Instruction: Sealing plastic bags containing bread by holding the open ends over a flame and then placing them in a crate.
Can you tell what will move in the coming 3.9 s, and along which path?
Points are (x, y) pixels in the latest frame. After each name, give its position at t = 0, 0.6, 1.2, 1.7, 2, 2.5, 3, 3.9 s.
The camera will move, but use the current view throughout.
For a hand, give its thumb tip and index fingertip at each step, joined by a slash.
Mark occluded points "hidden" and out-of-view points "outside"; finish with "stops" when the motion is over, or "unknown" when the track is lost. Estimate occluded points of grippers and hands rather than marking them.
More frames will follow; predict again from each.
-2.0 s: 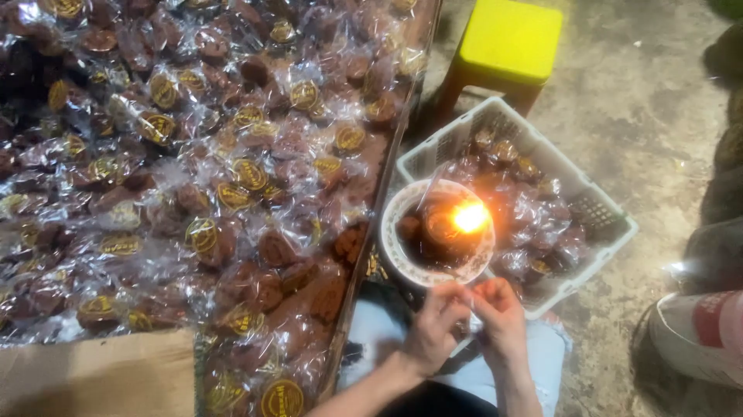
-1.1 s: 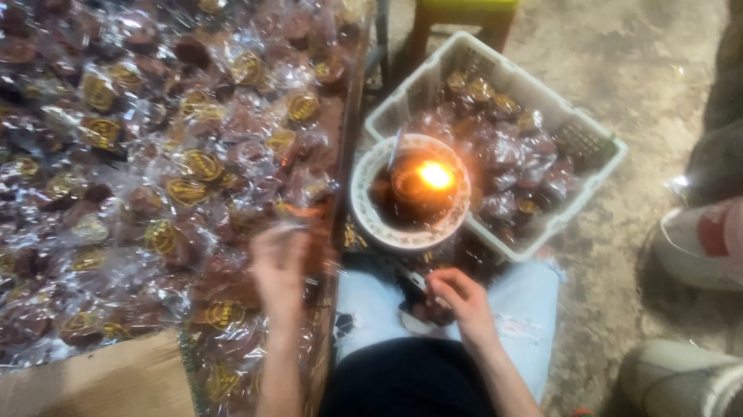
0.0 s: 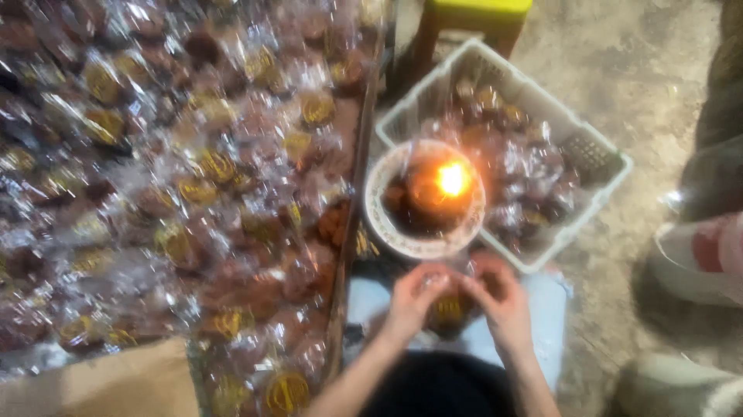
clear bag of brown bread: (448, 301) (449, 294) (461, 268) (493, 295) hidden hidden hidden hidden
clear bag of brown bread: hidden hidden hidden hidden (278, 232) (277, 249) (465, 287) (460, 244)
left hand: (444, 283)/(450, 273) (442, 255)/(438, 231) (470, 285)/(466, 258) (460, 293)/(489, 288) (291, 233)/(283, 204) (292, 247)/(270, 237) (467, 298)/(464, 272) (444, 245)/(445, 235)
right hand: (469, 286)/(473, 267) (451, 280)/(442, 281) (461, 238)/(467, 246) (501, 275)/(507, 269) (556, 269)/(558, 243) (466, 287)/(456, 282) (479, 267)/(469, 266) (457, 217)/(454, 222)

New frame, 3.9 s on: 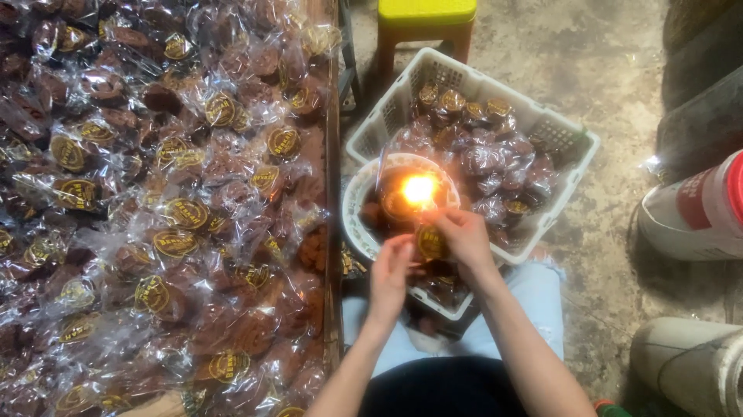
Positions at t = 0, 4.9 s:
left hand: (415, 244)/(417, 234) (251, 292)/(221, 271)
right hand: (424, 215)/(423, 220) (471, 266)/(470, 259)

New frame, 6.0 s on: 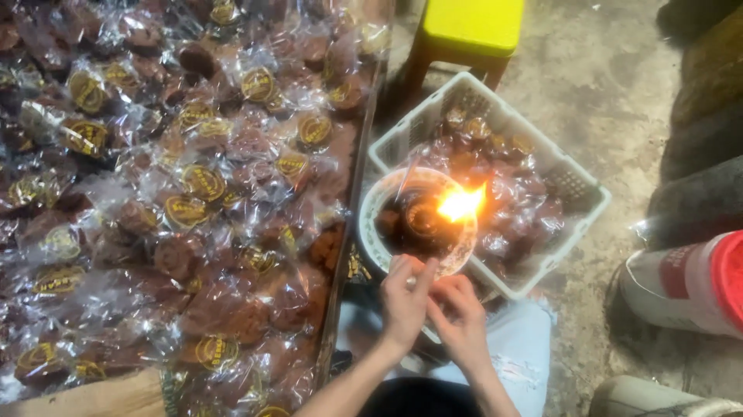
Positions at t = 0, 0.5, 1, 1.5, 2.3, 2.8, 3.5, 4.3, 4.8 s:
clear bag of brown bread: (431, 299) (437, 263) (482, 289) hidden hidden hidden hidden hidden hidden
clear bag of brown bread: hidden hidden hidden (310, 206) (444, 287) (427, 289) (435, 252) (519, 274) hidden
left hand: (435, 268)/(428, 292) (445, 280)/(430, 255) (441, 295)/(440, 250) (317, 214)/(296, 194) (449, 311)/(462, 280) (417, 254)/(426, 267) (434, 268)/(425, 245) (332, 228)/(328, 190) (343, 224)/(347, 227)
right hand: (426, 304)/(425, 292) (441, 241)/(443, 250) (502, 265)/(511, 256) (470, 282)/(464, 271) (440, 283)/(447, 275) (439, 276)/(435, 272) (448, 235)/(442, 238) (529, 270)/(534, 256) (438, 308)/(451, 260)

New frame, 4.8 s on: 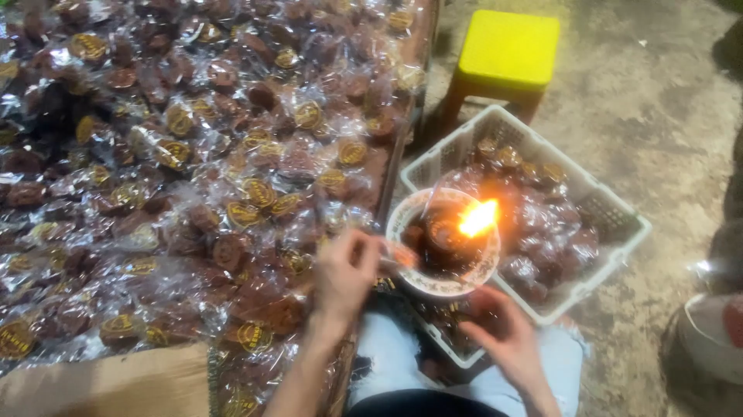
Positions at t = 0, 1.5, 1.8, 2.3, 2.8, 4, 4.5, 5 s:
clear bag of brown bread: (374, 264) (464, 284) (487, 313) hidden hidden hidden hidden hidden
clear bag of brown bread: (332, 182) (332, 182) (332, 182) (327, 190) (453, 327) (467, 287) (494, 314) hidden
left hand: (374, 242)/(378, 245) (453, 294)/(457, 272) (458, 304)/(488, 292) (319, 205)/(322, 197) (433, 273)/(453, 262) (468, 307)/(463, 277) (441, 295)/(432, 265) (335, 207)/(336, 175)
right hand: (462, 332)/(478, 285) (459, 267)/(467, 272) (492, 291)/(507, 289) (519, 312)/(519, 301) (468, 331)/(466, 296) (477, 271)/(473, 266) (508, 301)/(518, 291) (522, 321)/(521, 310)

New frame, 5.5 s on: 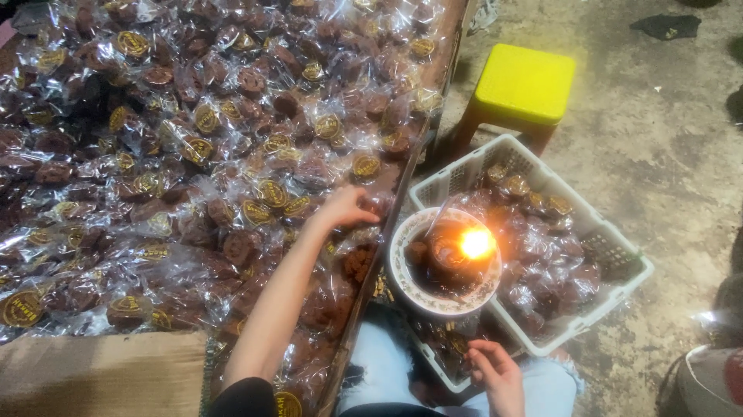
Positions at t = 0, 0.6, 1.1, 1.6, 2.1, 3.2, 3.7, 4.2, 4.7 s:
clear bag of brown bread: (371, 206) (480, 325) (462, 331) (456, 321) (467, 330) hidden hidden hidden hidden
clear bag of brown bread: hidden hidden hidden hidden hidden (536, 252) (602, 252) hidden hidden
left hand: (376, 218)/(369, 202) (484, 342)/(477, 293) (460, 307)/(470, 311) (459, 301)/(450, 284) (461, 322)/(467, 309) (365, 306)/(368, 271) (369, 314)/(372, 279) (379, 300)/(381, 270) (315, 227)/(326, 219)
right hand: (475, 354)/(472, 345) (488, 312)/(488, 306) (476, 323)/(477, 314) (465, 311)/(456, 311) (479, 313)/(482, 306) (517, 245)/(545, 249) (576, 245)/(603, 253) (418, 268)/(440, 266) (537, 314)/(536, 309)

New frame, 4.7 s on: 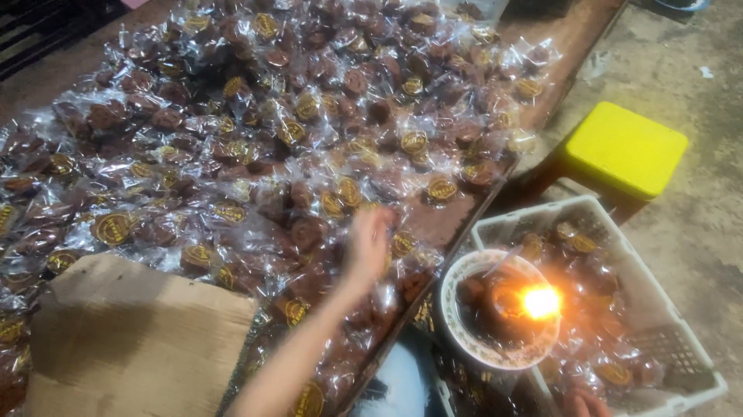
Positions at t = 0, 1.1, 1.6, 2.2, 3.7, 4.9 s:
clear bag of brown bread: (381, 217) (511, 365) (504, 369) (541, 344) hidden hidden
clear bag of brown bread: hidden hidden hidden hidden (451, 233) (475, 377)
left hand: (382, 224)/(395, 220) (510, 334)/(511, 353) (519, 347)/(512, 366) (532, 364)/(532, 339) (452, 258)/(462, 235) (494, 344)/(486, 359)
right hand: (575, 389)/(575, 383) (523, 370)/(518, 364) (495, 379)/(488, 371) (554, 328)/(545, 336) (503, 409)/(507, 398) (476, 382)/(480, 366)

